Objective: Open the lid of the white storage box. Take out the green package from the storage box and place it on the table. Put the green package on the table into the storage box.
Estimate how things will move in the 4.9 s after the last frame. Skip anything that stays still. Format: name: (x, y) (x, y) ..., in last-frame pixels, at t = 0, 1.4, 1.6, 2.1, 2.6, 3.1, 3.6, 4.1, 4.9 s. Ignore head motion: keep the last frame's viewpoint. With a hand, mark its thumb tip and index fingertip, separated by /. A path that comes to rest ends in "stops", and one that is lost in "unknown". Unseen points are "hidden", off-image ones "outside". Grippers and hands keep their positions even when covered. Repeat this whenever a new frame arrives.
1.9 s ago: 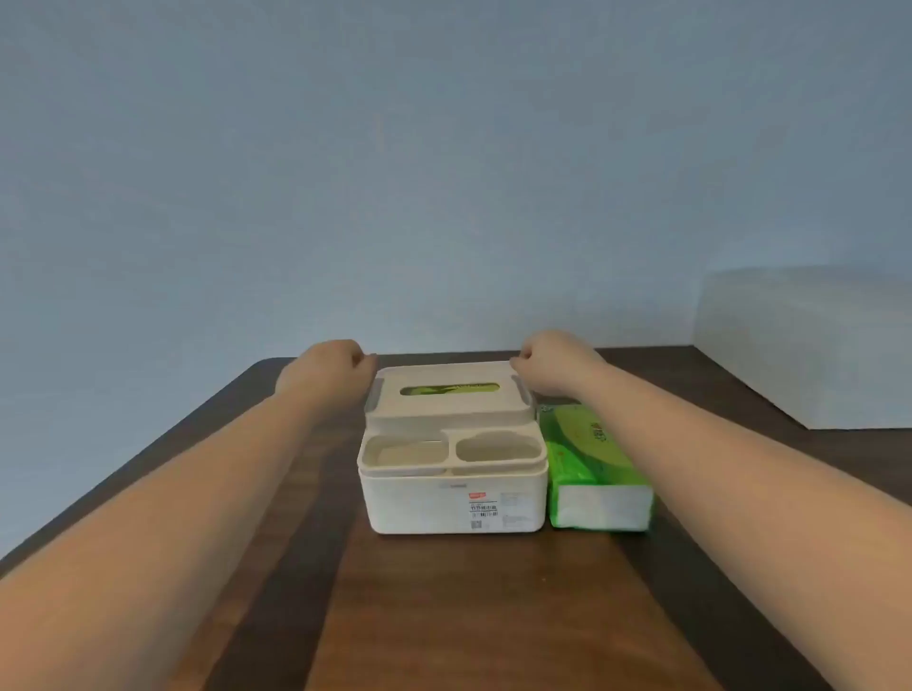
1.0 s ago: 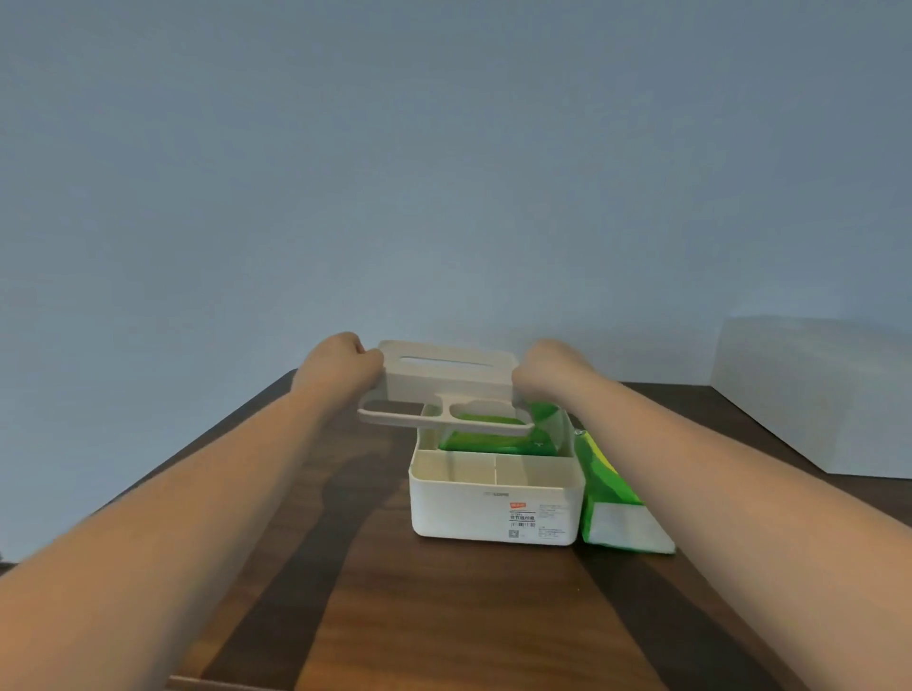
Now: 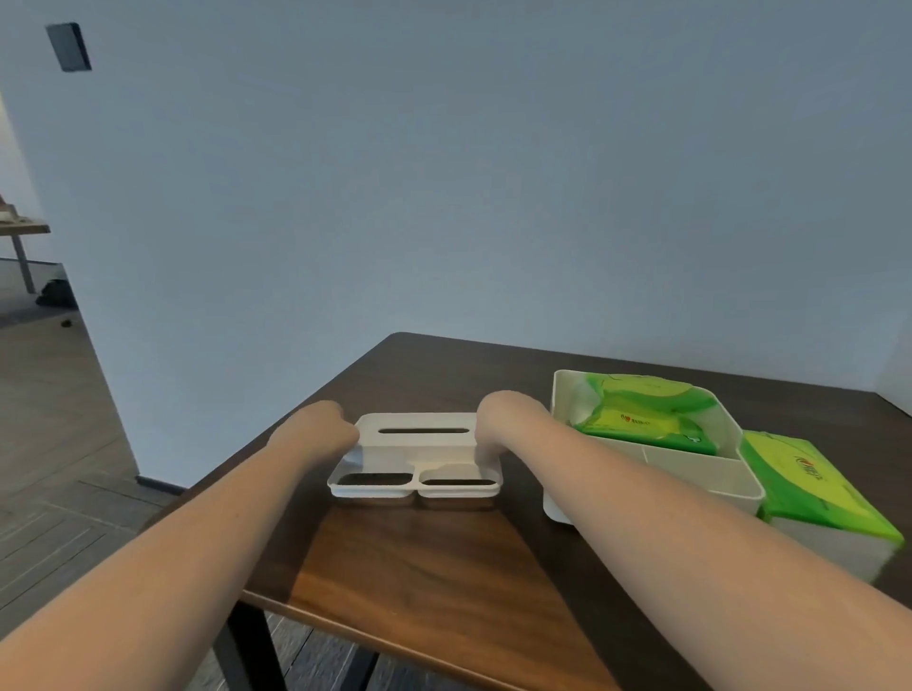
flat green tissue pack: (644, 412) (644, 412) (663, 411) (660, 388) (589, 339) (552, 368) (556, 383) stops
full green tissue pack: (815, 499) (815, 499) (815, 499) (822, 516) (812, 488) (736, 342) (640, 406) (627, 416) (640, 404)
left hand: (329, 436)/(335, 439) (594, 372)/(561, 389) (617, 399)/(575, 396) (579, 369)/(586, 362) (503, 338)/(507, 336) (470, 377)/(480, 393) (479, 375)/(477, 365) (458, 377)/(451, 367) (362, 428)/(353, 422)
right hand: (486, 477)/(496, 446) (768, 394)/(764, 398) (777, 442)/(778, 423) (739, 463)/(760, 436) (741, 453)/(775, 407) (693, 336)/(713, 271) (622, 419)/(565, 360) (601, 426)/(562, 387) (482, 419)/(485, 425)

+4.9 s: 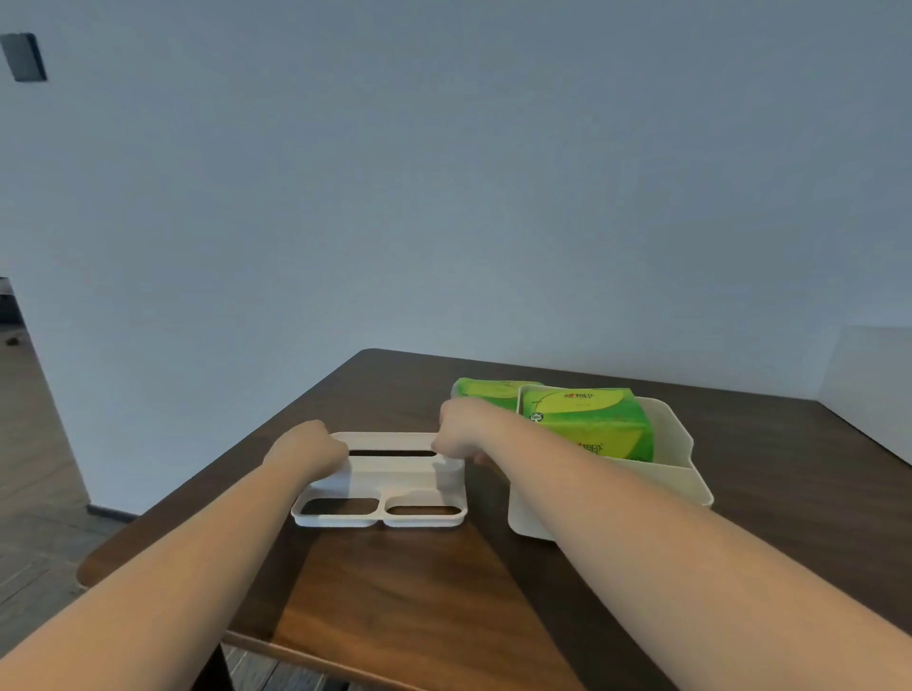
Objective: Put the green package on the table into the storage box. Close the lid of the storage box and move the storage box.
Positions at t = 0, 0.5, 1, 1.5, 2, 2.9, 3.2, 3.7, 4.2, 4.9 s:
white slotted box lid: (385, 477) (398, 440) (524, 403) (592, 433) (595, 436) (594, 439) (596, 435) (601, 436) (609, 439) (718, 414)
white storage box: (613, 482) (613, 482) (613, 482) (613, 482) (613, 482) (613, 482) (613, 482) (607, 500) (611, 501) (725, 467)
full green tissue pack: (587, 423) (587, 423) (587, 423) (587, 423) (587, 423) (587, 423) (587, 423) (603, 415) (609, 417) (714, 395)
left hand: (329, 447)/(319, 441) (325, 417)/(329, 432) (435, 387)/(451, 386) (508, 404)/(513, 406) (509, 402)/(525, 405) (517, 403)/(522, 379) (537, 387)/(528, 425) (517, 451)/(515, 479) (512, 457)/(513, 485) (633, 426)/(635, 449)
right hand: (448, 435)/(452, 441) (471, 448)/(479, 431) (604, 376)/(611, 380) (674, 432)/(692, 428) (673, 429)/(684, 430) (667, 412)/(649, 412) (677, 419)/(665, 422) (685, 462)/(685, 491) (702, 499)/(693, 524) (810, 458)/(813, 458)

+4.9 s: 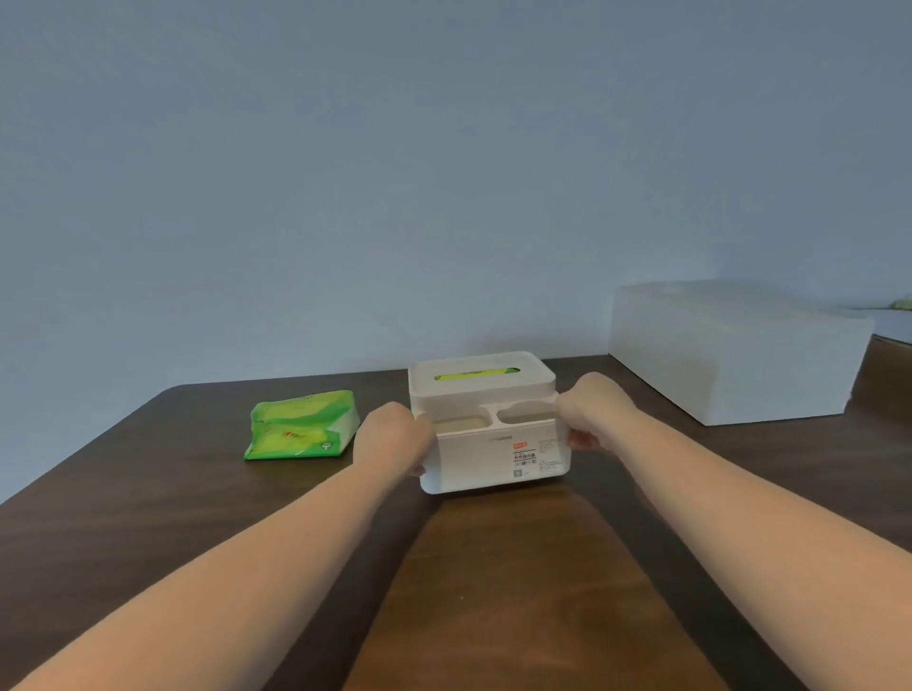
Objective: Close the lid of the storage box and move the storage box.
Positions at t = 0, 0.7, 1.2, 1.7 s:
white slotted box lid: (483, 392) (581, 339) (585, 334) (589, 334)
white storage box: (490, 442) (585, 372) (591, 366) (593, 365)
full green tissue pack: (477, 375) (578, 326) stops
left hand: (413, 420)/(416, 443) (529, 364)/(533, 373) (541, 357)/(545, 366) (522, 352)/(523, 378)
right hand: (565, 414)/(561, 415) (643, 352)/(643, 363) (650, 351)/(644, 354) (665, 367)/(658, 368)

